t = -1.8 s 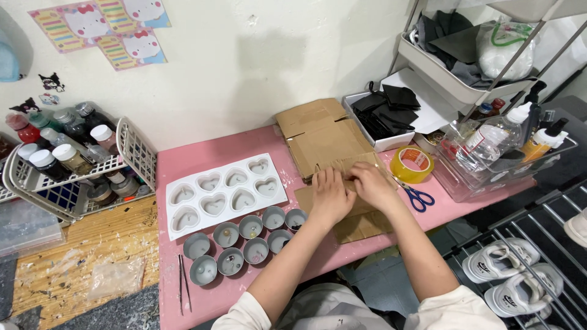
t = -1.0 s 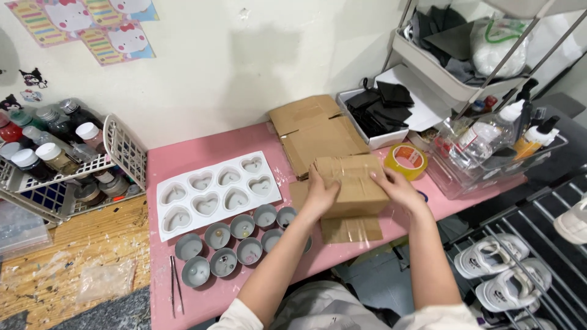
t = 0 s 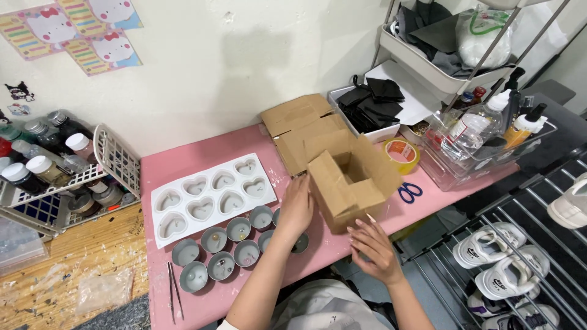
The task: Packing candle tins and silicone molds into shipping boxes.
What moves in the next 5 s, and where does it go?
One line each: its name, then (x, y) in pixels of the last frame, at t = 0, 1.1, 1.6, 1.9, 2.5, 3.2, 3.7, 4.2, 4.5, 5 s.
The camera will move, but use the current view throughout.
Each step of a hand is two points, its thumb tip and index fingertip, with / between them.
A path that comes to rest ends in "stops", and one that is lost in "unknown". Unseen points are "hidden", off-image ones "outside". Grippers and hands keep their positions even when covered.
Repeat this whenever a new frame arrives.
small brown cardboard box: (352, 183) (344, 188) (342, 190) (345, 186) (348, 187) (344, 172) (344, 170) (344, 173) (344, 185) (344, 185)
small black paper bag: (384, 90) (384, 90) (384, 90) (384, 90) (384, 90) (377, 83) (380, 88) (370, 78) (321, 174) (274, 234)
left hand: (309, 195)/(307, 174) (322, 199)/(322, 182) (336, 206)/(321, 202) (335, 203)/(325, 190) (337, 204)/(326, 195) (342, 217)/(326, 181) (340, 213)/(328, 183) (344, 215)/(324, 178) (326, 216)/(305, 187) (300, 262)/(268, 201)
right hand: (353, 247)/(351, 240) (381, 211)/(377, 210) (370, 235)/(364, 184) (347, 205)/(335, 183) (349, 214)/(331, 198) (380, 99)/(382, 93) (378, 119)/(376, 99) (381, 108)/(379, 95) (352, 181)/(353, 169) (292, 224)/(293, 190)

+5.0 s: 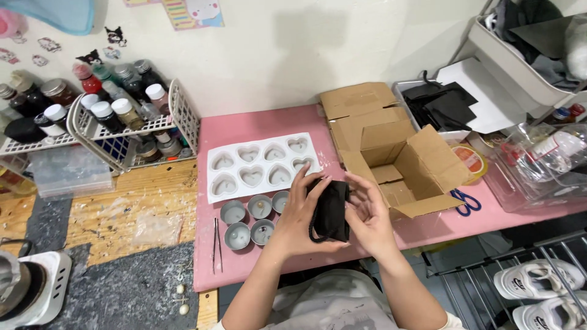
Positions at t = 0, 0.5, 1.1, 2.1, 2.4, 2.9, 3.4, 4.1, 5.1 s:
small black paper bag: (330, 211) (316, 224) (277, 181) (340, 153) (335, 166) (343, 157) stops
left hand: (346, 245)/(329, 178) (331, 250)/(317, 212) (301, 197)/(264, 155) (316, 165)/(312, 143) (301, 177)/(301, 162) (306, 177)/(303, 158) (312, 183)/(303, 152) (311, 184)/(302, 149) (301, 158)/(301, 156)
right hand: (345, 207)/(352, 174) (330, 217)/(330, 189) (331, 182)/(334, 167) (346, 157)/(355, 146) (339, 177)/(354, 150) (314, 163)/(322, 161) (315, 154)/(322, 157) (316, 154)/(318, 157) (310, 158)/(310, 150)

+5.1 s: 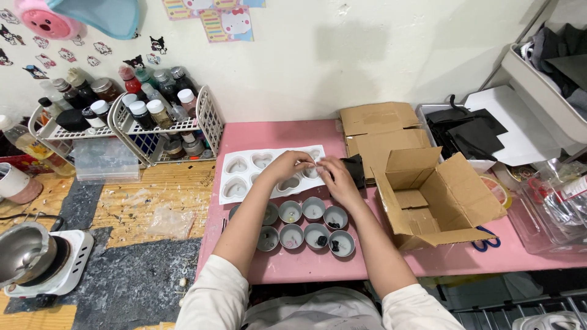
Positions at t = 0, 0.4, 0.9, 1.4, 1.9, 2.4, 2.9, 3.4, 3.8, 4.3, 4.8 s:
small brown cardboard box: (431, 199) (431, 199) (431, 199) (431, 199) (431, 199) (431, 199) (431, 199) (431, 199) (431, 199) (431, 199) (415, 204)
small black paper bag: (353, 171) (353, 171) (353, 171) (354, 181) (347, 177) (351, 183) (352, 184) (349, 185) (345, 181) (457, 163) (412, 209)
white heart-shaped candle: (312, 170) (312, 168) (315, 168) (356, 198) (366, 182) (362, 163) (355, 171) hidden hidden hidden hidden
left hand: (312, 168)/(313, 165) (312, 156)/(312, 157) (311, 157)/(312, 158) (356, 172)/(363, 166) (343, 178)/(343, 169) (340, 187)/(344, 182) (341, 197)/(344, 188) (343, 187)/(348, 174) (345, 177)/(347, 166) (414, 201)/(402, 163) (371, 200)/(373, 197)
right hand: (320, 168)/(321, 161) (317, 171)/(318, 166) (322, 167)/(318, 164) (360, 205)/(360, 197) (370, 187)/(368, 183) (368, 168)/(369, 163) (360, 173)/(365, 166) (355, 166)/(365, 159) (351, 183)/(355, 177) (482, 159)/(491, 150) (411, 190)/(406, 188)

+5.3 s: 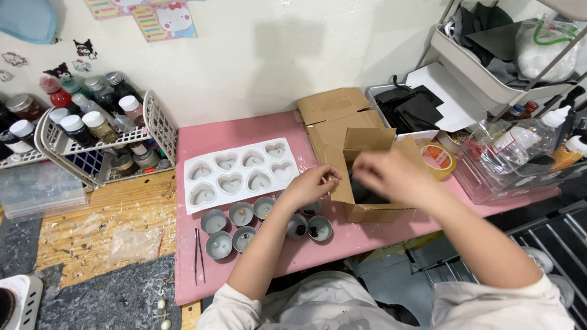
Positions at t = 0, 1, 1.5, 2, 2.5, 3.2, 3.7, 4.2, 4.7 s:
small brown cardboard box: (371, 179) (374, 169) (373, 179) (373, 178) (375, 178) (379, 193) (377, 191) (376, 196) (364, 196)
gray candle tin with black decoration: (318, 228) (343, 216) (363, 195) (359, 195) (356, 197) hidden hidden hidden hidden
left hand: (335, 183)/(337, 178) (329, 184)/(333, 178) (330, 184)/(333, 178) (330, 181)/(332, 176) (332, 175)/(321, 144) (345, 205)/(329, 160) (343, 162)/(349, 153) (341, 202)/(344, 150) (348, 187)/(339, 158)
right hand: (358, 180)/(356, 174) (340, 234)/(342, 206) (377, 209)/(350, 196) (371, 205)/(346, 187) (431, 176)/(440, 144) (394, 201)/(424, 183) (411, 186)/(403, 182) (402, 191)/(404, 185) (390, 200)/(389, 196)

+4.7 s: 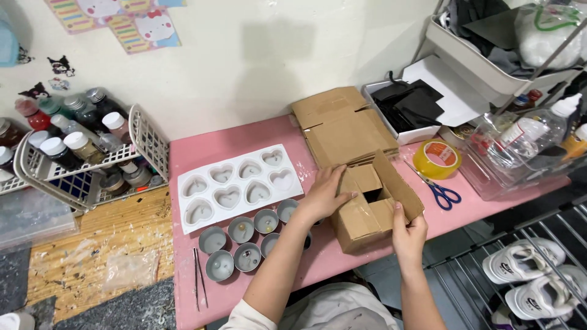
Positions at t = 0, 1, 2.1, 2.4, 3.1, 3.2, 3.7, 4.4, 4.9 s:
small brown cardboard box: (371, 204) (357, 203) stops
left hand: (354, 195)/(342, 164) (350, 184)/(330, 160) (342, 179)/(336, 164) (344, 179)/(337, 164) (345, 180)/(338, 165) (344, 180)/(338, 164) (345, 181)/(338, 165) (345, 180)/(339, 164) (349, 183)/(337, 165)
right hand: (398, 205)/(397, 201) (369, 225)/(368, 195) (369, 236)/(361, 214) (355, 206)/(355, 193) (372, 218)/(372, 206) (382, 226)/(382, 216) (380, 232)/(380, 221) (345, 205)/(348, 191) (365, 225)/(366, 212)

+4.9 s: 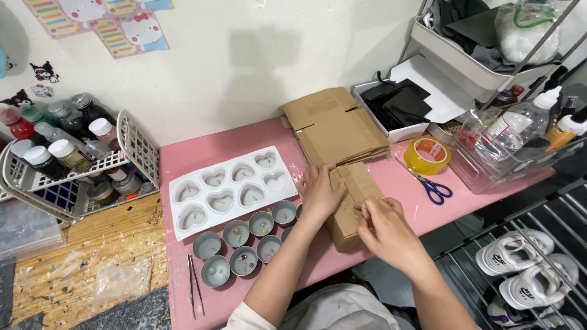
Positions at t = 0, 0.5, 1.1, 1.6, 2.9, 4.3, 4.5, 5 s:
small brown cardboard box: (355, 205) (353, 204) (361, 204) (370, 207) (235, 127) (245, 126) stops
brown cardboard box: (334, 129) (334, 129) (334, 129) (334, 129) (334, 129) (388, 160) (397, 181) (392, 186)
left hand: (343, 184)/(331, 167) (344, 185)/(331, 166) (361, 207)/(334, 167) (349, 182)/(336, 163) (325, 197)/(324, 192) (325, 182)/(303, 156) (325, 171)/(312, 149) (350, 191)/(335, 150)
right hand: (361, 225)/(361, 212) (365, 224)/(372, 218) (336, 248)/(375, 210) (358, 237)/(393, 210) (262, 133)/(254, 113) (433, 177)/(441, 169) (437, 205)/(450, 193) (406, 211)/(440, 175)

